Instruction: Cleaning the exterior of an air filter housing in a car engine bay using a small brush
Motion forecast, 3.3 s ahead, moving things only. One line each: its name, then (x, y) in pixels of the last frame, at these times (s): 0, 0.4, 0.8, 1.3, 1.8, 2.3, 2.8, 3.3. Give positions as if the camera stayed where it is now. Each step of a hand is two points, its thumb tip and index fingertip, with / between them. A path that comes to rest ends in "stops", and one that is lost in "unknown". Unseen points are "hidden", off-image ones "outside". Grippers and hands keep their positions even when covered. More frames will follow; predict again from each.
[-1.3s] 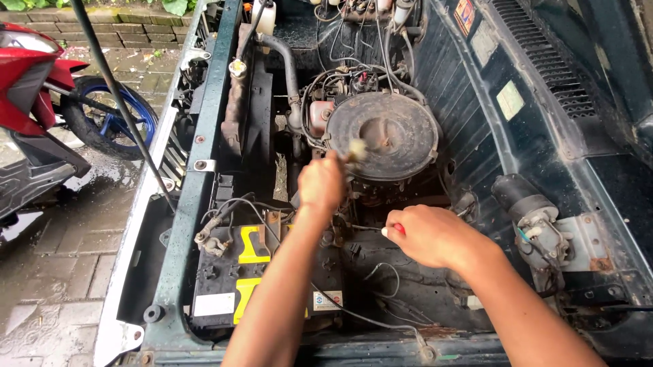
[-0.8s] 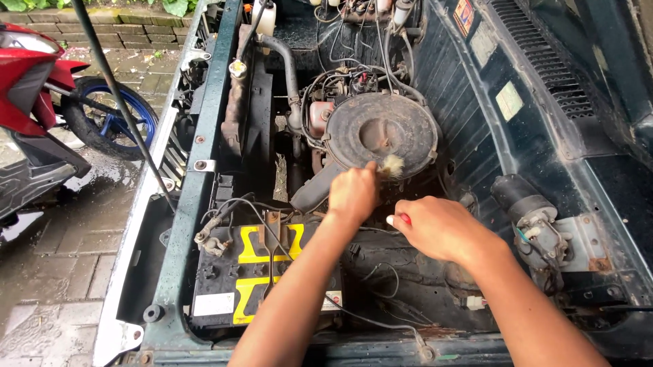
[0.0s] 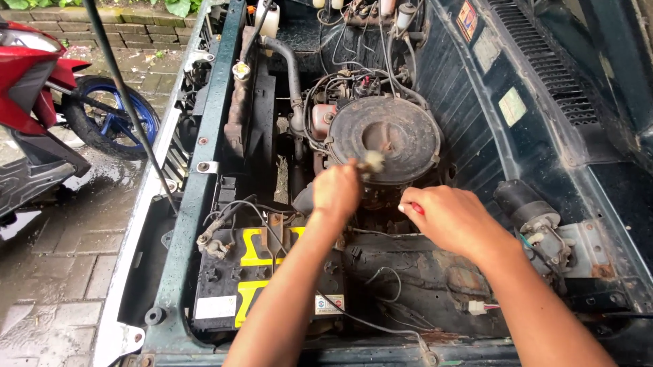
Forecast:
wooden-handled brush with pale bristles: (366, 165) (387, 179) (328, 158) (357, 178) (330, 162) (351, 144) (363, 147) (362, 148)
red-handled small brush: (414, 208) (415, 207) (418, 209) (408, 216) (428, 200) (395, 165) (395, 168) (385, 156)
left hand: (352, 174)/(352, 171) (376, 187)/(375, 182) (324, 166)/(317, 166) (349, 189)/(350, 183) (322, 165)/(314, 170) (340, 163)/(340, 155) (357, 163)/(352, 161) (360, 174)/(342, 160)
right hand: (413, 206)/(410, 218) (413, 208)/(409, 216) (415, 210)/(413, 219) (406, 217)/(401, 220) (419, 198)/(415, 202) (392, 190)/(388, 168) (389, 193)/(390, 171) (383, 180)/(381, 160)

